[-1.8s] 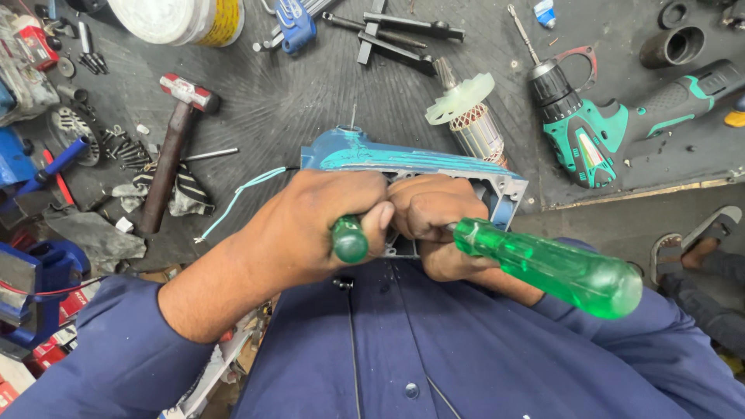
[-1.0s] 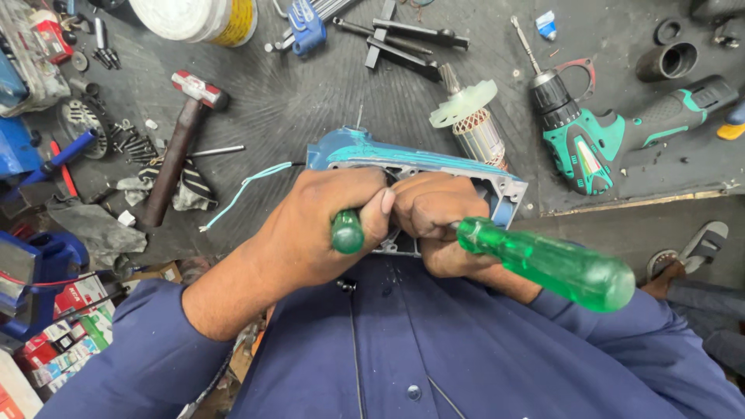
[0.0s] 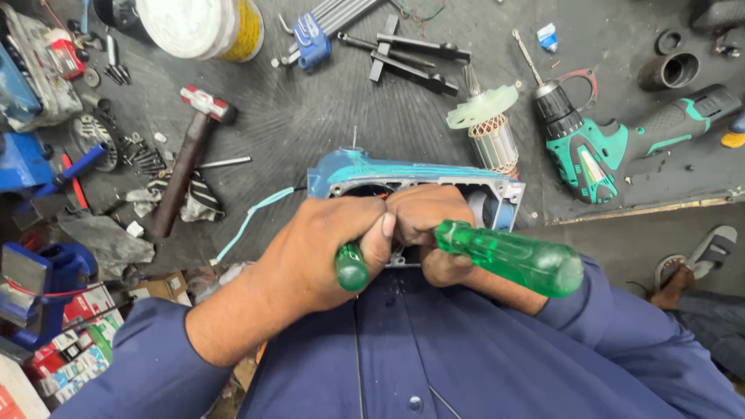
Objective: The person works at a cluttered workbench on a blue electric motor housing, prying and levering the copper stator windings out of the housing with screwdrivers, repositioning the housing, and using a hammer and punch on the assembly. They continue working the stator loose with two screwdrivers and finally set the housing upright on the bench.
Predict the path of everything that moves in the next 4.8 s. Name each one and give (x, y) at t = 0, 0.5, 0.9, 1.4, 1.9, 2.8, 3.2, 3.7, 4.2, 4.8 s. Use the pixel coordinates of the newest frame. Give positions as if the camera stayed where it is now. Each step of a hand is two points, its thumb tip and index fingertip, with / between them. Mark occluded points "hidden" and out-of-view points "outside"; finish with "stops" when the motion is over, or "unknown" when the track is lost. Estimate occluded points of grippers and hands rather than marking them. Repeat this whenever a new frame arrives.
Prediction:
small green-handled screwdriver: (352, 263) (331, 274) (324, 281) (306, 268) (322, 266) (313, 274) (330, 259) (340, 262) (321, 264) (347, 243)
large green-handled screwdriver: (491, 251) (534, 289) (495, 239) (503, 261) (518, 247) (479, 266) (483, 248) (526, 264) (503, 262) (491, 240)
left hand: (392, 225)/(372, 238) (380, 229)/(352, 244) (372, 232)/(352, 245) (362, 230)/(337, 245) (377, 227)/(351, 241) (372, 232)/(352, 244) (380, 219)/(355, 237) (388, 219)/(362, 235) (374, 216)/(349, 233) (391, 207)/(362, 225)
right hand: (470, 263)/(432, 235) (421, 250)/(443, 249) (463, 234)/(437, 229) (463, 244)/(441, 239) (481, 238)/(446, 233) (432, 241)/(429, 240) (457, 239)/(428, 236) (457, 247)/(449, 243) (469, 247)/(438, 238) (479, 252)/(437, 233)

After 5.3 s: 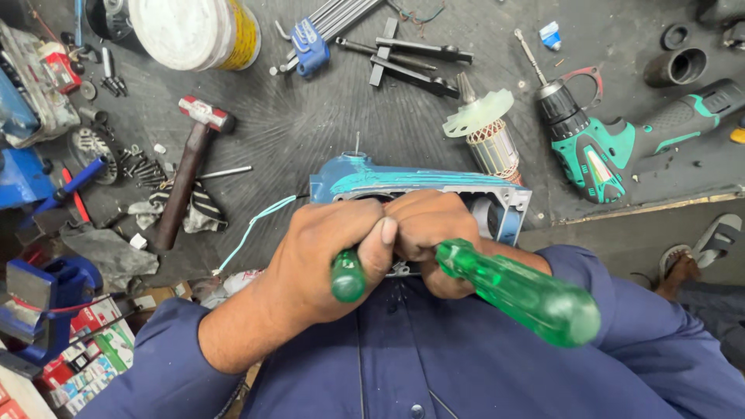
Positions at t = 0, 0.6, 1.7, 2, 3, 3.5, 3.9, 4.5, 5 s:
small green-handled screwdriver: (348, 271) (335, 267) (327, 266) (327, 271) (329, 275) (331, 274) (335, 275) (330, 276) (326, 275)
large green-handled screwdriver: (496, 280) (509, 259) (493, 262) (495, 257) (525, 269) (490, 300) (500, 297) (484, 308) (473, 304)
left hand: (392, 226)/(364, 244) (388, 226)/(359, 243) (379, 224)/(353, 242) (380, 227)/(351, 245) (380, 229)/(355, 248) (382, 229)/(355, 248) (386, 232)/(358, 250) (382, 232)/(352, 252) (379, 232)/(351, 251)
right hand: (451, 265)/(435, 248) (495, 268)/(444, 242) (472, 260)/(435, 246) (475, 258)/(435, 243) (513, 277)/(455, 245) (443, 278)/(432, 260) (477, 296)/(441, 262) (438, 281)/(431, 264) (427, 276)/(425, 265)

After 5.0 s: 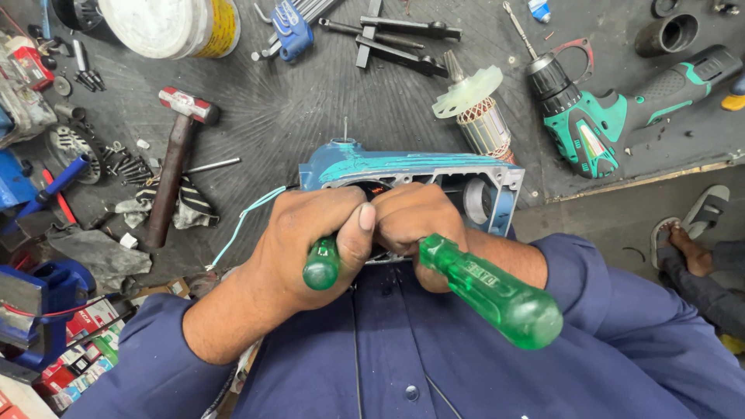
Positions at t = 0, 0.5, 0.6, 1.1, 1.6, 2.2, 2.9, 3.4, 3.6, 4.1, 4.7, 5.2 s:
small green-handled screwdriver: (322, 260) (328, 259) (327, 259) (323, 264) (322, 262) (324, 241) (331, 247) (340, 233) (315, 226) (307, 217) (326, 225) (319, 243)
large green-handled screwdriver: (473, 280) (494, 278) (505, 297) (485, 295) (469, 300) (461, 295) (483, 285) (495, 231) (466, 226) (435, 240) (448, 216) (458, 225)
left hand: (375, 212)/(346, 234) (374, 210)/(350, 230) (373, 209)/(349, 232) (371, 212)/(347, 234) (367, 208)/(347, 230) (367, 194)/(344, 219) (373, 198)/(350, 220) (375, 194)/(347, 214) (368, 193)/(338, 215) (358, 175)/(335, 203) (376, 188)/(349, 207) (374, 208)/(344, 223)
right hand: (425, 253)/(422, 245) (465, 277)/(433, 243) (488, 297)/(437, 251) (457, 277)/(430, 250) (411, 265)/(417, 255) (413, 264)/(414, 252) (448, 276)/(424, 245) (496, 248)/(442, 218) (459, 240)/(429, 216) (437, 251)/(414, 226) (448, 242)/(413, 214) (457, 249)/(418, 219)

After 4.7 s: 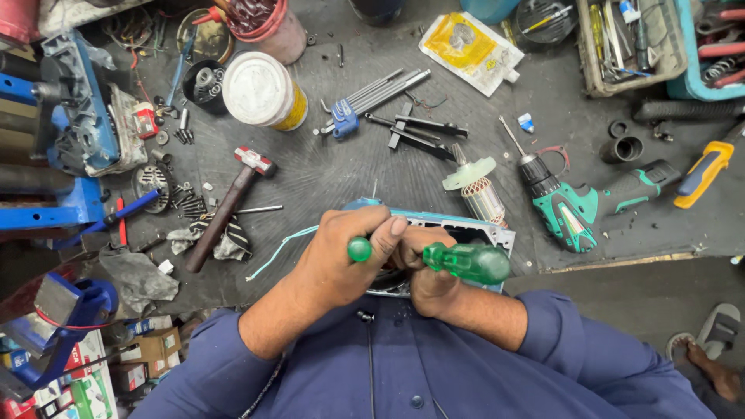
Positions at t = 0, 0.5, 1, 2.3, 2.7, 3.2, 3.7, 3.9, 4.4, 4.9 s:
small green-handled screwdriver: (360, 249) (352, 263) (357, 253) (359, 258) (364, 260) (349, 259) (362, 260) (360, 259) (352, 259) (361, 254)
large green-handled screwdriver: (454, 260) (462, 266) (464, 271) (473, 280) (486, 294) (471, 274) (470, 269) (467, 270) (468, 272) (463, 275)
left hand: (402, 223)/(378, 240) (399, 237)/(372, 253) (404, 223)/(390, 244) (404, 225)/(392, 250) (410, 231)/(389, 249) (397, 228)/(376, 248) (407, 228)/(395, 249) (406, 228)/(396, 249) (399, 229)/(388, 250) (406, 224)/(390, 246)
right hand: (453, 272)/(425, 261) (460, 277)/(429, 265) (462, 284)/(432, 269) (471, 289)/(434, 274) (479, 298)/(438, 277) (467, 276)/(433, 268) (463, 276)/(432, 266) (460, 277)/(429, 266) (462, 275)/(434, 267) (458, 282)/(429, 272)

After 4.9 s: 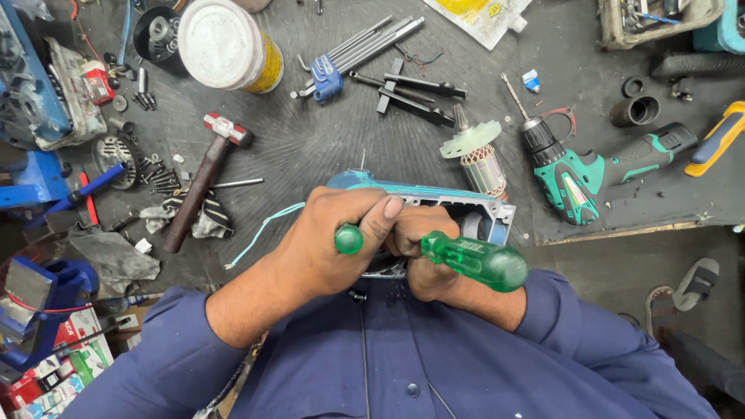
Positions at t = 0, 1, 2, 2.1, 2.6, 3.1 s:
small green-handled screwdriver: (349, 237) (335, 231) (339, 255) (334, 259) outside (217, 191)
large green-handled screwdriver: (461, 256) (452, 266) (446, 270) (449, 262) (555, 175) (219, 157)
left hand: (398, 204)/(381, 227) (383, 191)/(367, 220) (379, 211)/(368, 234) (381, 216)/(369, 239) (254, 368)/(245, 253) (238, 192)/(207, 163)
right hand: (457, 268)/(424, 251) (427, 256)/(417, 252) (421, 262)/(416, 256) (440, 261)/(419, 251) (337, 255)/(354, 201) (443, 276)/(475, 186)

